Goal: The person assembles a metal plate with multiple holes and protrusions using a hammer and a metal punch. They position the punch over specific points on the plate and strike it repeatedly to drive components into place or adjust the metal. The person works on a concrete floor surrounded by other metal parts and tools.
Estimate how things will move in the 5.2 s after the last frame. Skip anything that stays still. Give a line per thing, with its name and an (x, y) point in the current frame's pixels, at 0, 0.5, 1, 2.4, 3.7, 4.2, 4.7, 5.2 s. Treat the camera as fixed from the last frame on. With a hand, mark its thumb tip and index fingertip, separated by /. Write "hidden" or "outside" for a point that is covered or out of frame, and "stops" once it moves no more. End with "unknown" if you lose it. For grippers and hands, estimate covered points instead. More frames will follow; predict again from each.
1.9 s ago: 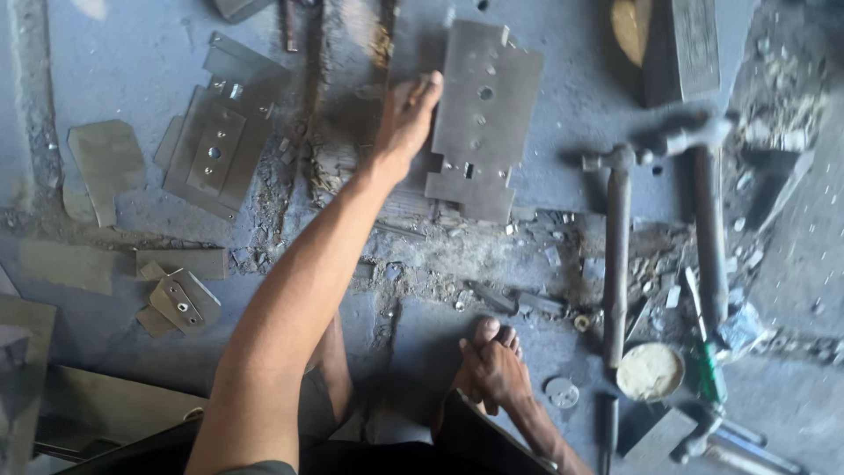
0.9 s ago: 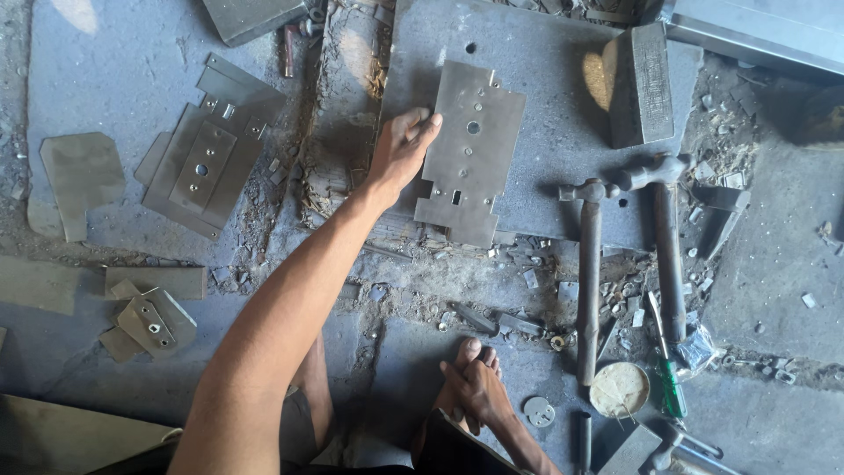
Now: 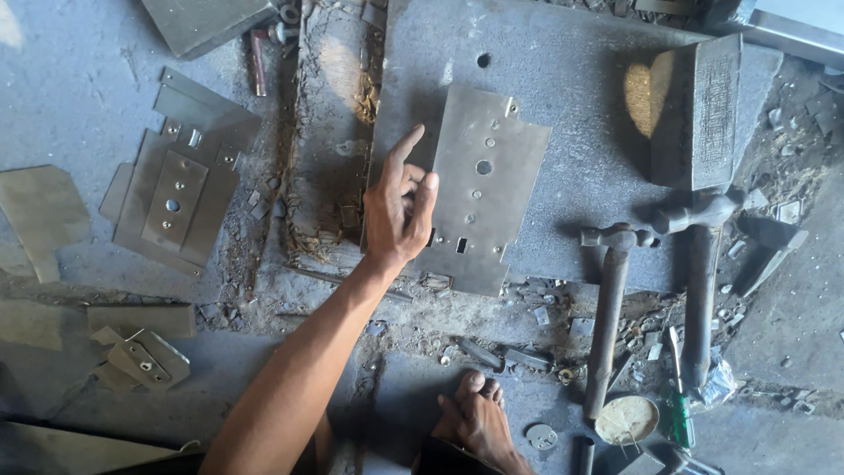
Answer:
notched metal plate with holes: (480, 191) (480, 189) (475, 201) (474, 247) (479, 272) stops
green-handled screwdriver: (679, 392) (679, 392) (679, 392) (679, 392) (676, 383) (627, 342) (599, 317) (599, 298)
left hand: (429, 173)/(414, 127) (431, 171)/(421, 131) (434, 169)/(427, 135) (404, 250)/(448, 255) (480, 391)/(509, 387) (536, 357)/(547, 345) (564, 268)/(581, 262) (558, 260)/(573, 259)
right hand: (444, 402)/(462, 415) (445, 395)/(464, 417) (443, 393)/(459, 413) (441, 390)/(454, 399) (673, 412)/(700, 403) (624, 383)/(640, 367) (608, 359)/(620, 326) (610, 331)/(618, 303)

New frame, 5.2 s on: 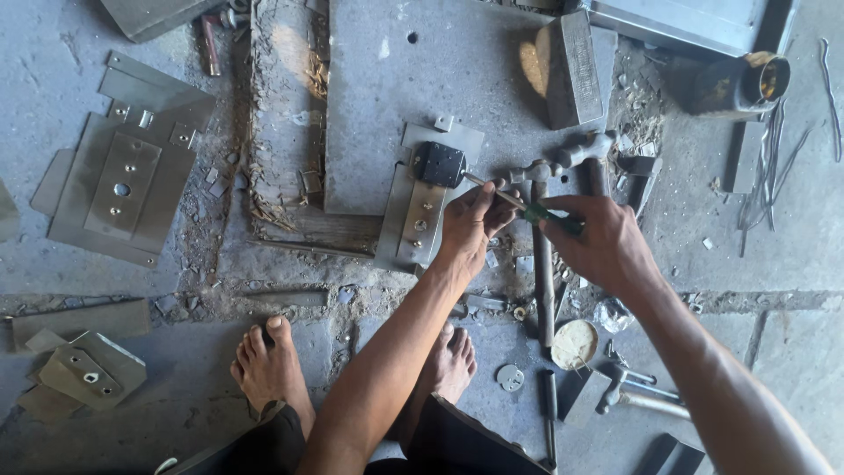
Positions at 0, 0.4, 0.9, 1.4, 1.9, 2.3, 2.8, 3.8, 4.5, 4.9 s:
green-handled screwdriver: (530, 210) (519, 193) (479, 177) (523, 163) (523, 153) (529, 149) (515, 152) (522, 161) (514, 156) (513, 130)
left hand: (490, 187)/(502, 186) (485, 183)/(498, 186) (476, 200)/(472, 195) (491, 171)/(484, 165) (493, 169)/(492, 157) (501, 166)/(498, 151) (493, 167)/(477, 162) (492, 172)/(491, 167) (495, 173)/(478, 161) (463, 149)/(461, 136)
right hand: (546, 221)/(546, 201) (539, 199)/(535, 191) (544, 186)/(512, 173) (522, 158)/(542, 152) (519, 151)/(536, 152) (530, 153)/(534, 141) (526, 152)/(521, 140) (540, 141)/(550, 158) (524, 160)/(523, 144) (515, 133)/(523, 125)

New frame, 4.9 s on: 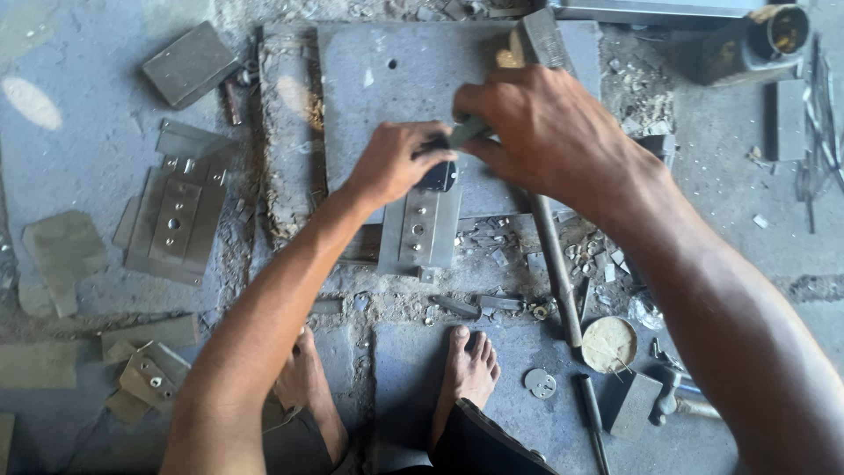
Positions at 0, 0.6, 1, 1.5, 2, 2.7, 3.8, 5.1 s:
green-handled screwdriver: (463, 132) (408, 125) hidden hidden hidden (520, 126) (585, 215) (581, 215)
left hand: (451, 158)/(450, 146) (418, 157)/(416, 144) (420, 156)/(420, 145) (418, 161)/(411, 155) (419, 161)/(417, 150) (414, 167)/(413, 160) (450, 178)/(453, 167) (436, 183)/(462, 149)
right hand: (470, 135)/(479, 127) (409, 138)/(418, 115) (398, 130)/(423, 115) (418, 126)/(415, 128) (401, 139)/(395, 135) (546, 127)/(545, 114) (586, 237)/(598, 226) (553, 245)/(551, 241)

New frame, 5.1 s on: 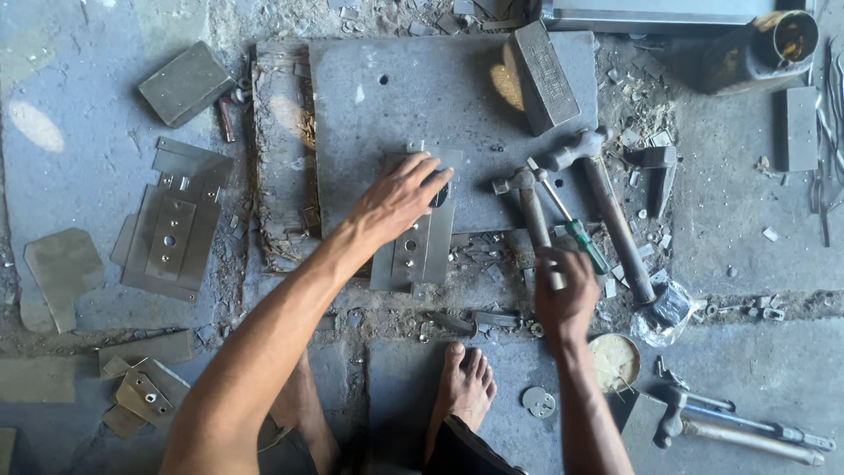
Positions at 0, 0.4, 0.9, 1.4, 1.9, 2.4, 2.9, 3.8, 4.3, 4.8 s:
black lock component: (434, 190) (438, 188) (343, 185) (344, 180) (346, 177) (340, 177) (335, 184) stops
left hand: (426, 201)/(448, 166) (431, 197)/(453, 168) (351, 202)/(340, 156) (351, 199)/(343, 150) (357, 197)/(349, 150) (359, 203)/(351, 164) (394, 238)/(410, 214) (366, 216)/(368, 202) (429, 397)/(439, 392) (419, 309)/(432, 286)
right hand: (544, 257)/(541, 253) (525, 273)/(528, 261) (471, 290)/(468, 283) (473, 285)/(472, 275) (476, 286)/(475, 277) (478, 288)/(476, 277) (477, 289)/(476, 278) (484, 297)/(483, 288) (464, 336)/(463, 322) (486, 320)/(486, 309)

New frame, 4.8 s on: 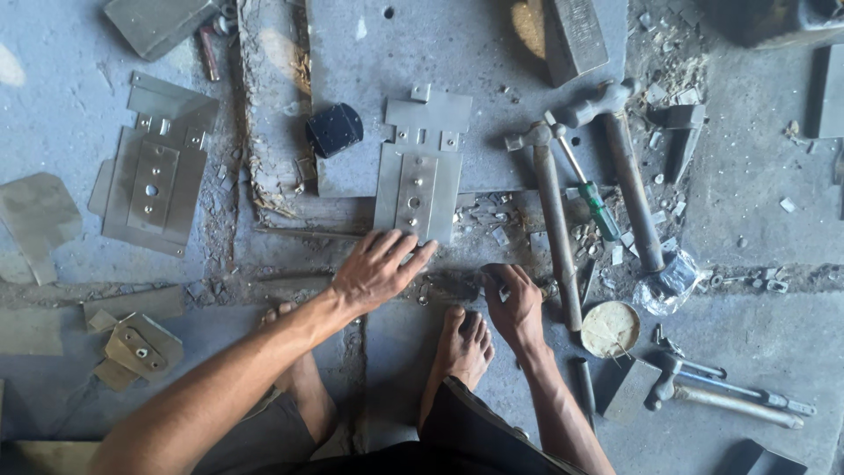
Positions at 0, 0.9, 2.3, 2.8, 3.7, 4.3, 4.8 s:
notched metal plate with holes: (421, 172) (232, 114) (377, 122) (380, 135) (384, 129) (378, 134) (378, 134)
slim metal punch: (314, 231) (314, 231) (314, 231) (314, 231) (314, 231) (331, 242) (346, 114)
small dark steel block: (677, 117) (677, 117) (677, 117) (621, 182) (447, 182) (434, 183) (443, 183)
left hand: (418, 266)/(433, 243) (63, 162)/(96, 134) (355, 160)/(309, 92) (384, 202)/(358, 80) (383, 195)/(381, 139) (319, 243)/(312, 227) (368, 119)/(348, 96)
right hand: (487, 279)/(487, 268) (390, 121)/(375, 94) (646, 195)/(704, 173) (601, 170)/(616, 165) (462, 171)/(460, 173) stops

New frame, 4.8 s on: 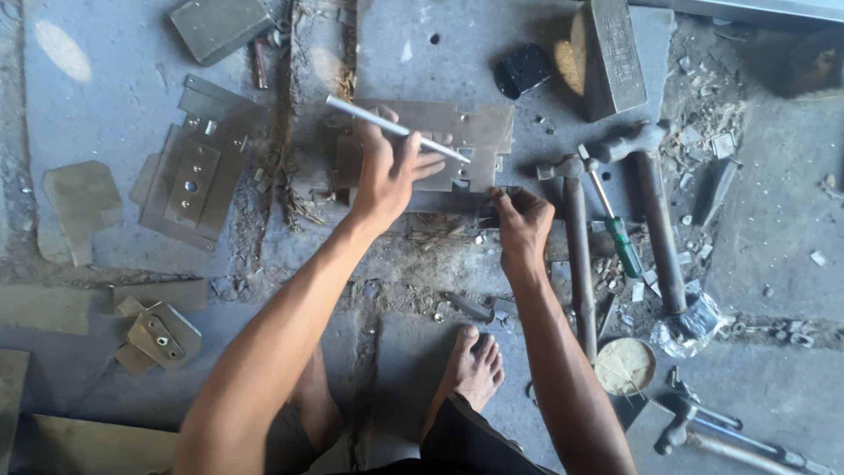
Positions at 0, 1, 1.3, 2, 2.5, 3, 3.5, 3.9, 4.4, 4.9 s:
small wooden-handled hammer: (579, 251) (576, 237) (582, 265) (625, 267) (678, 269) (621, 283) (545, 306) (540, 295) (630, 218) (589, 311)
slim metal punch: (397, 128) (467, 119) (495, 142) (482, 148) (489, 158) (483, 190) (409, 75) (465, 138) (499, 159) (457, 148)
left hand: (413, 132)/(396, 108) (462, 137)/(468, 99) (481, 148)/(489, 138) (471, 156)/(478, 136) (475, 157)/(491, 137) (485, 176)/(493, 155) (409, 93)/(415, 82) (471, 147)/(472, 125) (486, 160)/(501, 139) (467, 144)/(457, 165)
right hand: (494, 189)/(489, 195) (545, 217)/(560, 201) (569, 300)/(587, 276) (742, 351)/(759, 334) (667, 316)/(684, 277) (607, 319)/(637, 251) (558, 256)/(559, 248) (532, 274)/(552, 262) (624, 254)/(638, 194) (569, 294)/(589, 250)

